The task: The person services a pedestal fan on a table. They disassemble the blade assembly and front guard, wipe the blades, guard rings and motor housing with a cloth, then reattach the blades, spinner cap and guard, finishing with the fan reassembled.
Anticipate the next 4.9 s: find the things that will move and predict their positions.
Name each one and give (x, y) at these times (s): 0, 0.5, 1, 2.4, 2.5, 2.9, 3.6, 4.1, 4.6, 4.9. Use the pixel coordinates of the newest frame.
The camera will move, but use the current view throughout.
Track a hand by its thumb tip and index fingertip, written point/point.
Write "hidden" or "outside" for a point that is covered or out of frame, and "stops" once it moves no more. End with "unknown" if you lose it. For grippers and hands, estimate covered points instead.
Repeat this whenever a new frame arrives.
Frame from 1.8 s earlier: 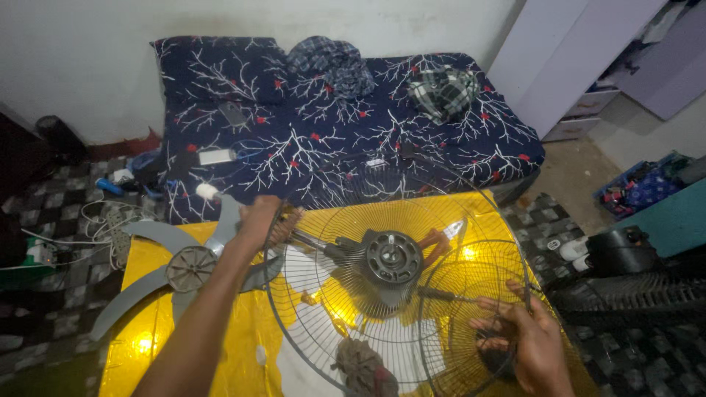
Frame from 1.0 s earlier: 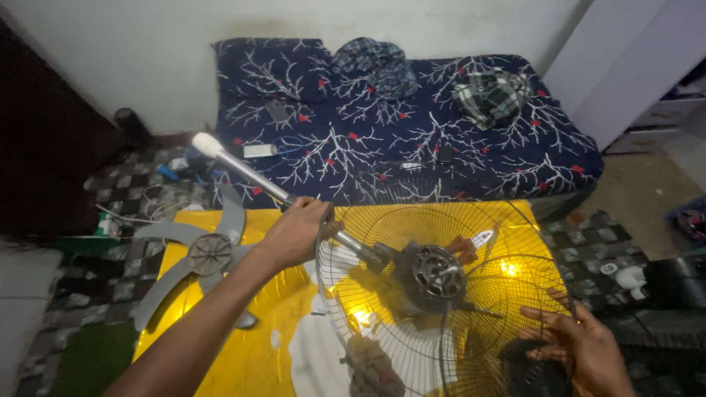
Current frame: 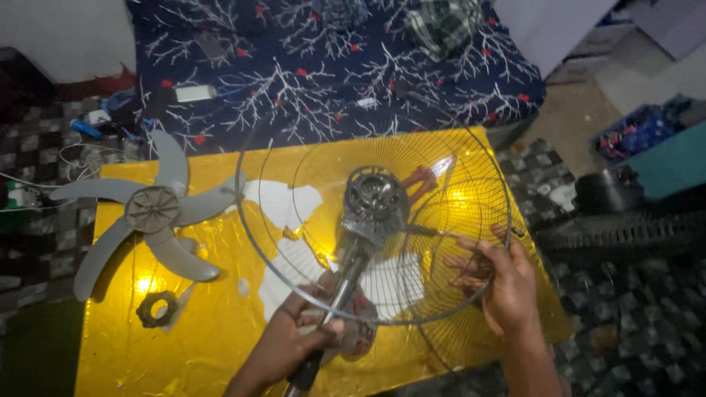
rear wire fan guard: (374, 196) (369, 206) (370, 213) (374, 205) (377, 200) stops
left hand: (336, 325)/(328, 289) (266, 318)/(301, 268) (279, 303)/(281, 263) (304, 353)/(305, 333) (315, 355)/(318, 336) (337, 328)/(341, 281) (312, 321)/(321, 268) (302, 302)/(319, 269) stops
right hand: (489, 245)/(490, 230) (464, 288)/(475, 274) (445, 323)/(469, 308) (373, 220)/(377, 191) (375, 212)/(381, 185) (378, 207)/(381, 184) (488, 223)/(523, 196) (493, 252)/(505, 230) (489, 261)/(498, 243) (501, 253)/(528, 239)

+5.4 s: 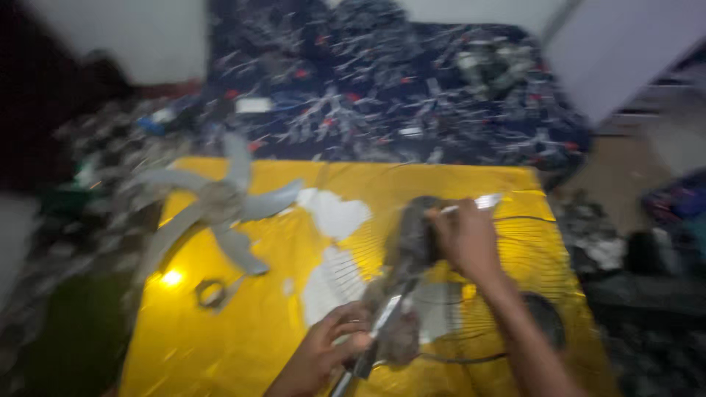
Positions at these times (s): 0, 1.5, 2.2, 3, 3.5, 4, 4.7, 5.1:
fan motor housing with metal pole: (411, 246) (377, 222) (379, 224) (380, 233) (380, 230) stops
rear wire fan guard: (426, 229) (384, 204) (381, 203) (380, 207) (382, 205) stops
black scalloped lock nut: (211, 293) hidden (378, 163) (385, 198) (387, 196) stops
left hand: (359, 346)/(360, 315) (247, 290)/(228, 260) (380, 177)/(361, 166) (389, 216)/(388, 173) (380, 210)/(396, 174) (368, 189)/(383, 165) (380, 212)/(372, 175) (370, 204)/(380, 174)
right hand: (430, 213)/(446, 208) (383, 190)/(392, 183) (392, 204)/(394, 184) (402, 212)/(393, 183) (399, 215)/(394, 188) (391, 209)/(410, 204) (398, 201)/(396, 183) (385, 217)/(401, 191)

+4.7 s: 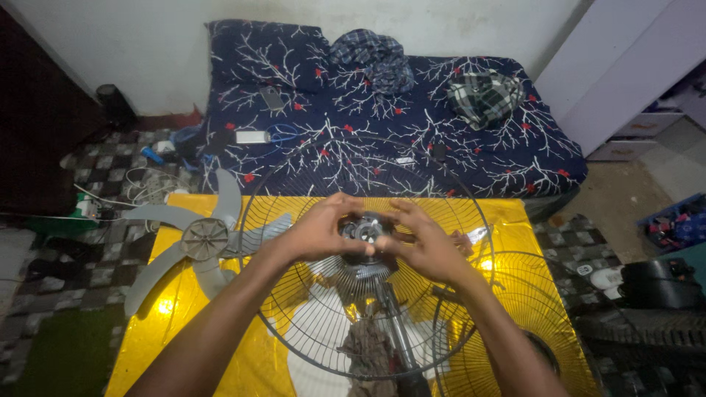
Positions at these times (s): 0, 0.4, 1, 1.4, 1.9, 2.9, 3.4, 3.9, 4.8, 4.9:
fan motor housing with metal pole: (364, 270) (364, 267) (364, 270) (362, 272) (361, 271) (351, 266) (358, 271) (355, 265) (350, 274) (353, 277)
grey five-blade fan propeller: (205, 238) (205, 238) (205, 238) (205, 238) (205, 238) (202, 237) (177, 222) (185, 184) (323, 177) (352, 190)
left hand: (366, 252)/(358, 213) (355, 244)/(366, 213) (358, 253)/(366, 226) (351, 245)/(358, 217) (352, 240)/(374, 206) (221, 213)/(185, 194) (211, 231)/(159, 195) (87, 207)/(153, 149) (278, 189)/(303, 170) (309, 197)/(327, 185)
right hand: (383, 242)/(383, 222) (370, 257)/(387, 230) (365, 258)/(386, 230) (363, 258)/(370, 216) (356, 254)/(365, 216) (355, 256)/(383, 229) (369, 266)/(381, 221) (358, 258)/(373, 220) (369, 252)/(379, 227) (376, 261)/(383, 234)

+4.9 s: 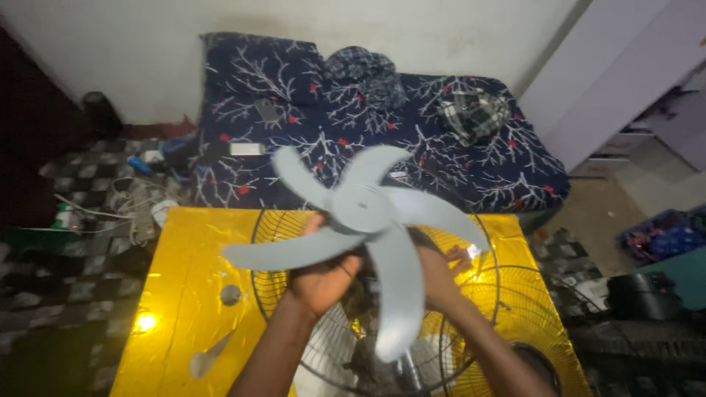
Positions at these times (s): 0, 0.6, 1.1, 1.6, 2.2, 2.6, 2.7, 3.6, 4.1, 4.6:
fan motor housing with metal pole: (364, 296) (390, 299) (383, 289) (373, 288) (377, 297) (377, 296) (374, 296) (380, 298) stops
grey five-blade fan propeller: (361, 208) (408, 244) (406, 228) (388, 225) (394, 232) (391, 230) (389, 231) (391, 235) (394, 231) (389, 224)
left hand: (320, 216)/(337, 204) (354, 235)/(381, 241) (381, 225)/(394, 236) (368, 223)/(379, 239) (374, 235)/(386, 234) (369, 234)/(384, 238) (367, 234)/(381, 237) (361, 236)/(374, 235) (362, 230)/(370, 230) (361, 223)/(372, 234)
right hand: (383, 278)/(389, 252) (483, 279)/(463, 253) (428, 260)/(409, 241) (409, 258)/(392, 247) (417, 267)/(398, 245) (419, 235)/(398, 240) (414, 225)/(392, 237) (416, 232)/(389, 234) (417, 226)/(387, 231) (407, 223)/(381, 227)

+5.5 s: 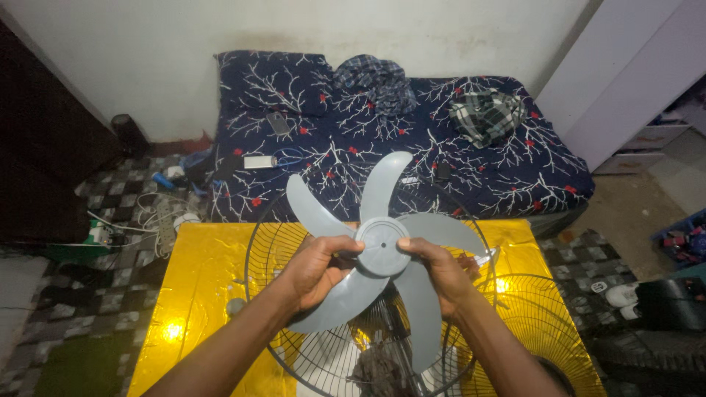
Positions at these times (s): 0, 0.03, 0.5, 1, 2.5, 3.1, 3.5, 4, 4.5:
small grey spinner cap: (236, 308) (236, 308) (236, 308) (236, 308) (236, 308) (237, 307) (331, 233) (382, 250) (382, 253)
left hand: (358, 241)/(369, 232) (359, 239)/(368, 233) (358, 232)/(371, 238) (358, 234)/(368, 235) (361, 240)/(346, 247) (247, 306)/(238, 296) (327, 244)/(322, 220) (376, 256)/(386, 234) (372, 258)/(388, 237)
right hand: (404, 242)/(379, 244) (404, 242)/(380, 244) (405, 234)/(379, 238) (410, 235)/(384, 236) (371, 253)/(379, 236) (377, 259)/(374, 236) (375, 263)/(375, 229) (379, 274)/(376, 226) (387, 262)/(383, 231)

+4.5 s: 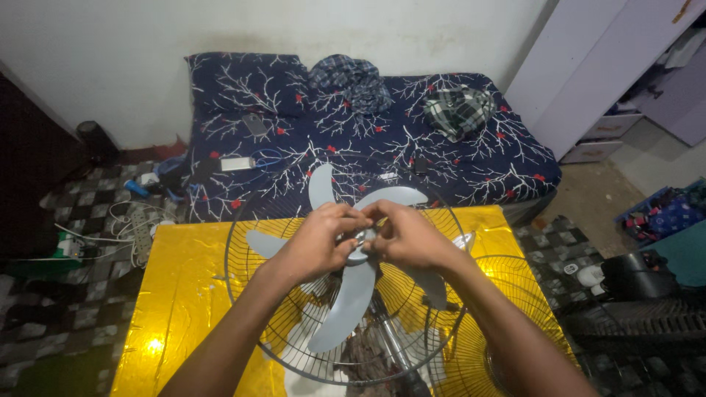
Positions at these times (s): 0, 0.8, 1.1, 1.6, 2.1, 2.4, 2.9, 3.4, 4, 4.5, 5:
grey five-blade fan propeller: (360, 239) (356, 240) (354, 235) (354, 237) (354, 238) (353, 237) (354, 237) (353, 239) (354, 249) stops
small grey spinner cap: (363, 237) (355, 234) (349, 231) (349, 233) (350, 233) (350, 232) (352, 230) (353, 232) (355, 241) (356, 245) (356, 249)
left hand: (354, 244)/(369, 223) (342, 256)/(336, 196) (347, 255)/(340, 210) (359, 269)/(345, 212) (356, 266)/(343, 209) (356, 267)/(344, 210) (357, 269)/(343, 211) (356, 271)/(344, 212) (354, 285)/(349, 224) (357, 289)/(350, 225) (355, 293)/(351, 228)
right hand: (369, 247)/(364, 218) (374, 233)/(347, 204) (379, 230)/(347, 204) (365, 221)/(355, 201) (349, 245)/(351, 208) (351, 248)/(353, 206) (350, 245)/(363, 205) (343, 246)/(370, 234) (345, 257)/(369, 241) (351, 266)/(364, 237) (347, 265)/(370, 250)

